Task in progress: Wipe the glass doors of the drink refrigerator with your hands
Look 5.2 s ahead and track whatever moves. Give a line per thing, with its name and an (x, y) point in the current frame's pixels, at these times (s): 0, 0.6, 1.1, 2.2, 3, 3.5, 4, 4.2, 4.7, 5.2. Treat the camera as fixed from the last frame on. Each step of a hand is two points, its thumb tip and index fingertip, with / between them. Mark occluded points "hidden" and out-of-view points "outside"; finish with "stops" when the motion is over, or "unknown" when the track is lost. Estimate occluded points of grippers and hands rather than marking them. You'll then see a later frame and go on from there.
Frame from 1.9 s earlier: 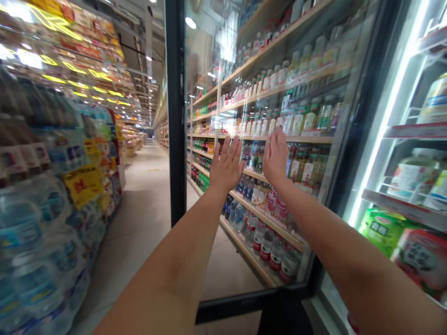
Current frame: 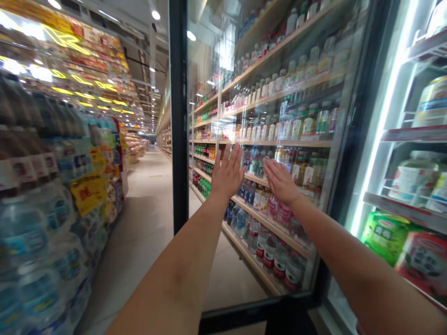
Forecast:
small white wipe: (272, 168) (262, 157) (296, 151) (265, 167) (266, 173) (255, 169) (272, 150) (260, 173) (267, 156) (283, 161)
right hand: (268, 180)/(261, 166) (258, 166)/(252, 149) (287, 153)/(291, 137) (265, 177)/(257, 163) (263, 181)/(255, 167) (254, 177)/(246, 163) (264, 158)/(266, 142) (260, 182)/(249, 170) (262, 166)/(260, 148) (276, 172)/(274, 156)

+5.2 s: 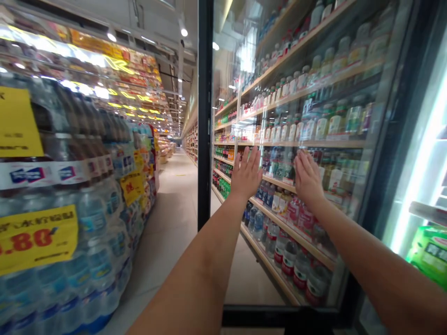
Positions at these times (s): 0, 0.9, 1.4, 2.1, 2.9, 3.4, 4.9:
small white wipe: (305, 162) (276, 173) (248, 169) (252, 145) (250, 165) (275, 169) (246, 194)
left hand: (262, 170)/(260, 151) (250, 191)/(250, 173) (243, 203)/(238, 186) (236, 220)/(233, 203) (234, 218)/(229, 201) (239, 207)/(237, 189) (249, 205)/(255, 190)
right hand: (297, 173)/(294, 157) (277, 182)/(272, 165) (254, 174)/(236, 163) (243, 159)/(227, 144) (247, 179)/(232, 168) (269, 185)/(260, 169) (270, 206)/(275, 192)

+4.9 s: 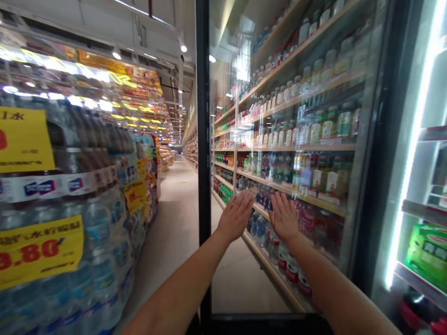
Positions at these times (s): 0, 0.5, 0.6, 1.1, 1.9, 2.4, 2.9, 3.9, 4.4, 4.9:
small white wipe: (244, 199) (228, 186) (222, 170) (232, 164) (249, 196) (248, 171) (244, 169) (258, 178) (253, 182) (256, 167)
left hand: (248, 210)/(254, 195) (230, 195)/(239, 180) (227, 185)/(232, 168) (235, 181)/(243, 163) (242, 204)/(259, 196) (247, 191)/(261, 181) (243, 186)/(256, 173) (249, 183)/(266, 172) (246, 184)/(262, 179) (251, 175)/(267, 167)

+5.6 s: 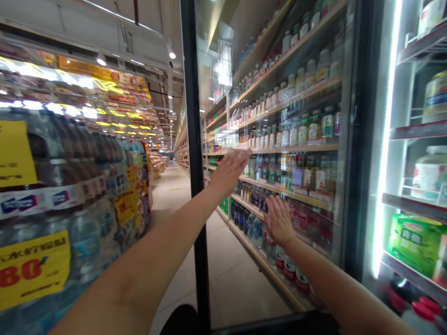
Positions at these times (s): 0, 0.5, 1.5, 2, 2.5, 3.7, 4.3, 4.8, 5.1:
small white wipe: (240, 159) (241, 171) (225, 177) (219, 170) (229, 169) (264, 201) (264, 207) (267, 192) (265, 198)
left hand: (236, 174)/(250, 163) (237, 182)/(251, 173) (226, 188)/(235, 170) (224, 186)/(229, 166) (232, 189)/(240, 173) (260, 220)/(258, 201) (241, 213)/(241, 195) stops
right hand: (267, 212)/(268, 197) (272, 196)/(278, 181) (272, 197)/(277, 182) (272, 197)/(278, 182) (272, 197)/(277, 182) (262, 214)/(263, 198) (265, 216)/(254, 205) (264, 209)/(254, 195) (262, 211)/(251, 197)

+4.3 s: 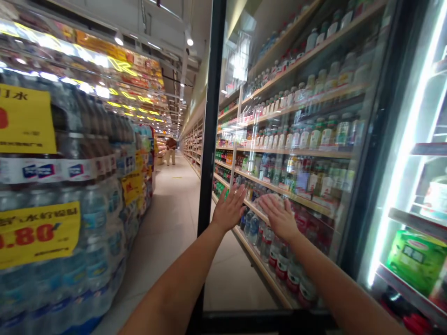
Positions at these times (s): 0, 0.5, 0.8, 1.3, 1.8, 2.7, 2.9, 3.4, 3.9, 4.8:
small white wipe: (268, 204) (273, 189) (271, 195) (273, 189) (256, 207) (265, 201) (267, 198) (257, 210) (276, 190) (265, 200)
right hand: (268, 212)/(258, 200) (268, 205)/(260, 191) (266, 207)/(257, 192) (267, 205)/(263, 188) (258, 214)/(252, 198) (264, 214)/(257, 197) (267, 212)/(261, 194) (261, 217)/(250, 201) (270, 204)/(265, 186) (266, 211)/(257, 195)

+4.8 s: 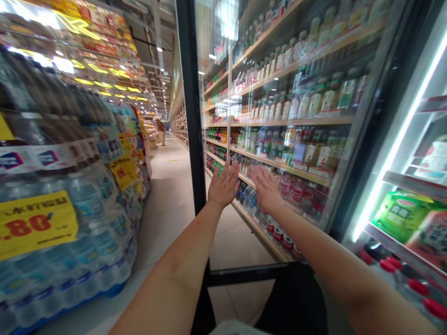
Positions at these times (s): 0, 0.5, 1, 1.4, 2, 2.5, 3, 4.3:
small white wipe: (261, 176) (259, 188) (286, 180) (321, 183) (283, 159) (259, 161) (266, 140) (269, 154)
right hand: (262, 187)/(252, 171) (267, 193)/(253, 181) (283, 193)/(275, 178) (312, 191)/(312, 176) (279, 171)/(277, 152) (256, 168)/(249, 151) (262, 158)/(257, 141) (265, 169)/(260, 152)

